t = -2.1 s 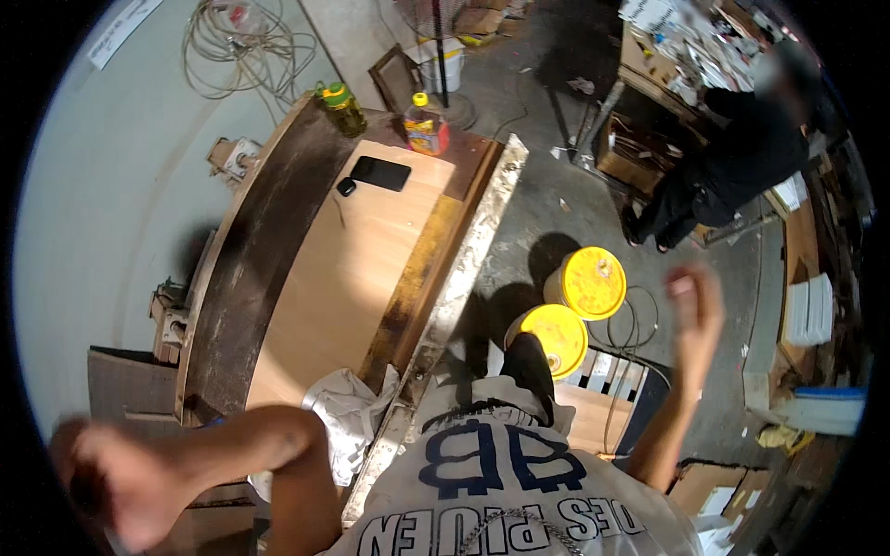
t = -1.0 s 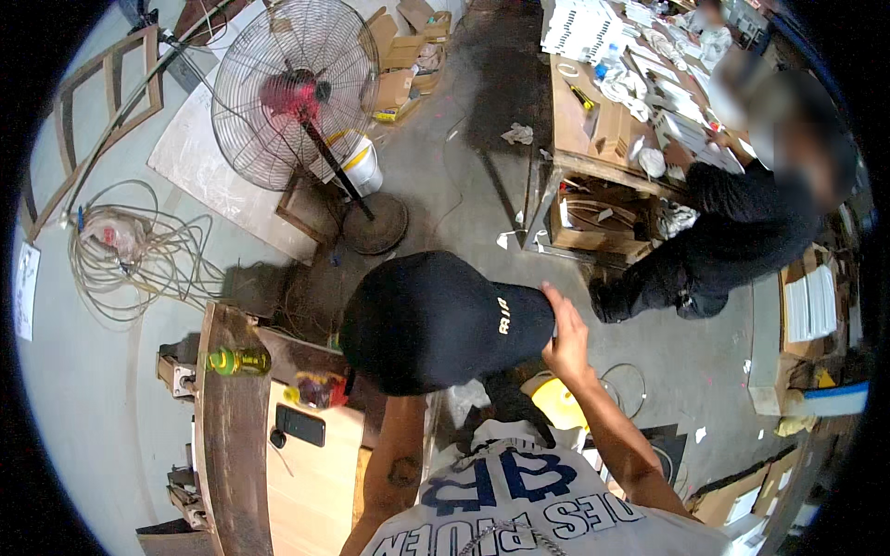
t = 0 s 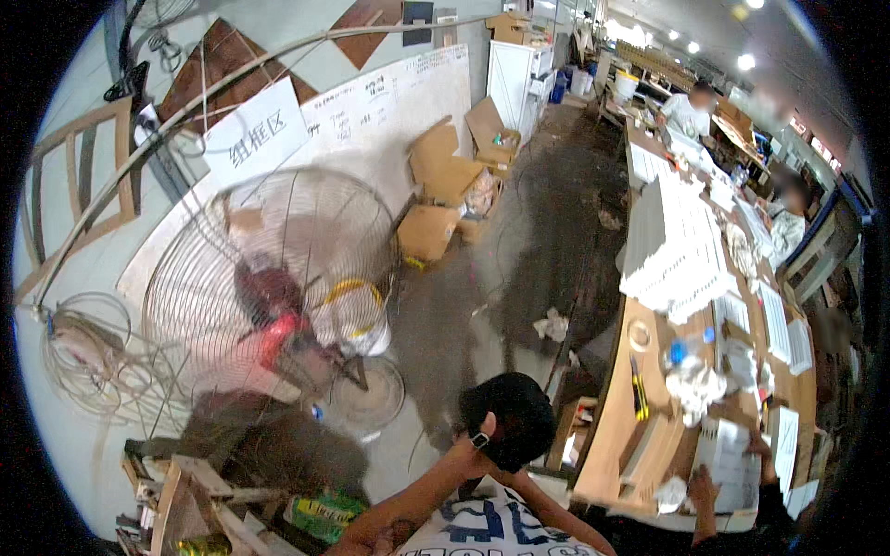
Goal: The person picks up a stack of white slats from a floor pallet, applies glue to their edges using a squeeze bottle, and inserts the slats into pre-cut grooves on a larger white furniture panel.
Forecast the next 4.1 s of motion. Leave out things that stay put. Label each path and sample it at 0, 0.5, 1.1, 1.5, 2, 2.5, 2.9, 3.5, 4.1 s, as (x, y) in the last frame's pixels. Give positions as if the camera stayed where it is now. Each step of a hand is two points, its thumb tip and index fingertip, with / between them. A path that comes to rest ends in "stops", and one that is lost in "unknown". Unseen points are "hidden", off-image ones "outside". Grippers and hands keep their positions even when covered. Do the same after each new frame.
black baseball cap: (508, 420) (531, 262) (536, 152) (479, 145) (446, 134) (446, 134) (446, 134) hidden hidden
cardboard box with hinged lid: (446, 172) (446, 172) (446, 172) (446, 172) (446, 172) (445, 170) (449, 181) (457, 189) (457, 189)
left hand: (485, 411)/(513, 412) (497, 221)/(509, 234) (433, 253)/(434, 260) (442, 202)/(442, 204) (403, 166)/(395, 168) (415, 179)/(414, 183) (432, 193)/(433, 201) (465, 207)/(460, 209) (487, 198)/(485, 199)
right hand: (488, 446)/(483, 436) (575, 293)/(559, 289) (546, 169)/(547, 173) (484, 164)/(483, 166) (469, 176)/(468, 181) (448, 134)/(447, 129) (451, 151)/(451, 150) (541, 205)/(541, 208) (528, 234)/(528, 243)

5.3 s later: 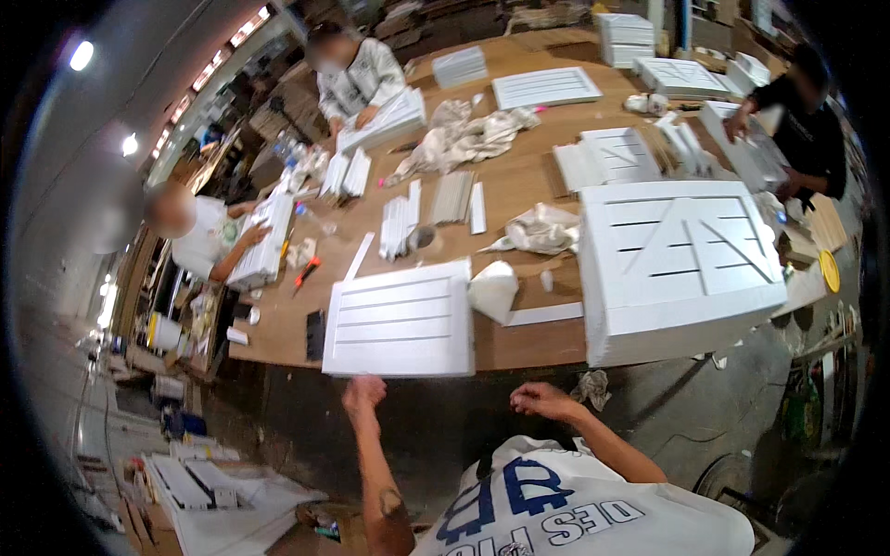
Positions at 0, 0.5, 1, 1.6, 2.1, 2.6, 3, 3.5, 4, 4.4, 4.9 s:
stack of white grooved panels: (400, 320) (405, 331) (405, 334) (403, 337) (409, 341) (408, 339) (410, 339) (413, 340) (410, 334) (412, 326) (414, 322)
small white plastic bag: (494, 291) (494, 291) (494, 291) (494, 291) (491, 286) (518, 288) (496, 287) (504, 274) (503, 282) stops
left hand: (362, 380)/(372, 379) (336, 334)/(344, 335) (340, 342)/(348, 341) (332, 353)/(340, 353) (321, 374)/(336, 380) (322, 371)/(337, 376) (322, 374)/(337, 378) (327, 373)/(338, 380) (331, 335)/(348, 341) (328, 332)/(346, 341) (338, 343)/(344, 343)
right hand: (515, 398)/(513, 398) (475, 339)/(490, 335) (468, 347)/(484, 340) (467, 360)/(483, 356) (497, 318)/(497, 298) (534, 299)/(544, 289) (500, 307)/(522, 287) (503, 288)/(514, 269) (472, 327)/(493, 331) (478, 327)/(487, 332) (472, 337)/(488, 339)

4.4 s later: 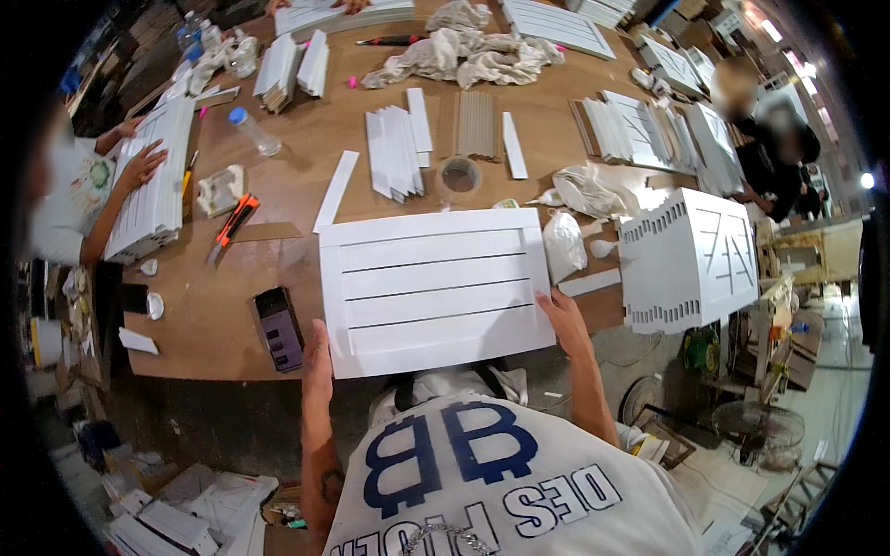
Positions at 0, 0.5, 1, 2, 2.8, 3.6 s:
stack of white grooved panels: (435, 291) (440, 286) (447, 276) (447, 276) (447, 276) hidden
left hand: (321, 323)/(332, 322) (347, 338)/(338, 329) (373, 178)/(359, 177) (493, 159)/(481, 136) (649, 381)/(640, 372) (719, 345)/(715, 344)
right hand: (539, 294)/(535, 295) (541, 308)/(543, 305) (558, 292)/(565, 282) (559, 398)/(560, 398) (582, 453)/(579, 450) (721, 377)/(712, 377)

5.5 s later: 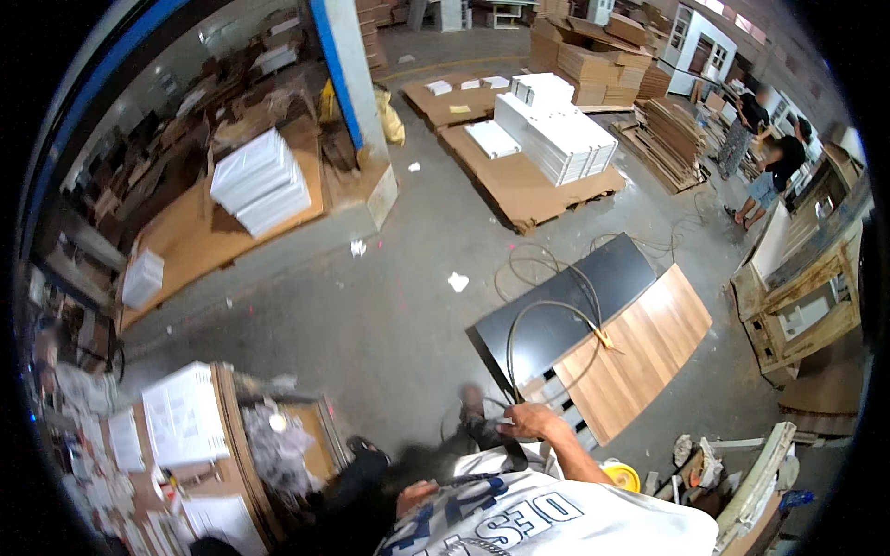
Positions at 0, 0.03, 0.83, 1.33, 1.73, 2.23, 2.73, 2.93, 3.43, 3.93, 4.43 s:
left hand: (433, 498)/(436, 488) (428, 488)/(433, 478) (418, 201)/(422, 200) (432, 132)/(430, 137) (430, 96)/(431, 100) (408, 76)/(404, 84) (406, 72)/(400, 76) (401, 65)/(398, 68) (405, 61)/(404, 60) (416, 63)/(413, 65) (465, 56)/(461, 59)
right hand: (502, 431)/(514, 424) (499, 413)/(511, 407) (466, 199)/(469, 204) (464, 133)/(466, 132) (468, 97)/(470, 100) (436, 85)/(444, 90) (439, 81)/(439, 84) (436, 72)/(437, 75) (433, 50)/(434, 54) (448, 50)/(446, 51) (497, 80)/(494, 85)

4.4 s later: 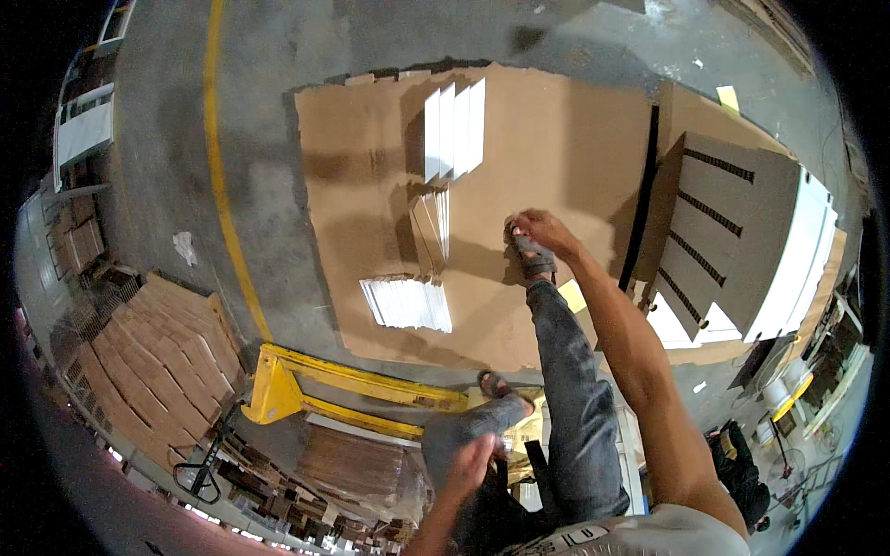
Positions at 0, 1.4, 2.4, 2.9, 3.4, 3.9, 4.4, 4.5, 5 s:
bundle of white slats: (469, 128) (483, 115) (521, 189) (502, 216) (515, 220) (516, 222) (500, 227) (492, 227) (474, 227)
left hand: (487, 439)/(497, 442) (487, 135)/(471, 135) (515, 196)/(502, 180) (505, 240)/(491, 206) (516, 239)/(501, 202) (490, 257)/(475, 239) (419, 231)/(401, 227) (426, 226)/(409, 223) (447, 226)/(440, 226)
right hand: (513, 214)/(514, 222) (487, 114)/(498, 120) (543, 179)/(537, 175) (496, 229)/(496, 204) (506, 224)/(496, 201) (524, 215)/(515, 209) (506, 225)/(503, 212) (495, 228)/(496, 214) (470, 233)/(475, 206)

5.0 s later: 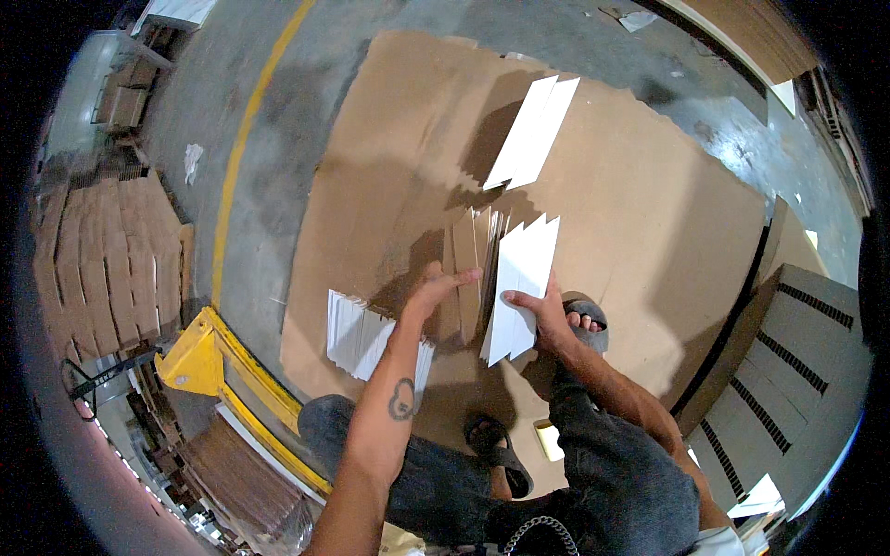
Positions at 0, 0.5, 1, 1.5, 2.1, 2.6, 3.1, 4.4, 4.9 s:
bundle of white slats: (521, 289) (535, 294) (544, 299) (548, 301) (559, 305) (602, 311) (619, 317) hidden hidden
bundle of brown-backed white slats: (473, 271) (491, 287) (498, 293) (503, 294) (506, 293) (533, 289) (553, 291) hidden hidden
left hand: (477, 274)/(464, 273) (500, 287)/(482, 276) (507, 301)/(494, 288) (512, 295)/(508, 280) (510, 293)/(502, 276) (513, 308)/(510, 289) (483, 359)/(494, 330) unknown
right hand: (509, 295)/(528, 262) (524, 306)/(547, 265) (537, 312)/(554, 274) (544, 310)/(554, 275) (563, 311)/(559, 285) (616, 320)/(604, 302) (612, 334)/(598, 310) unknown

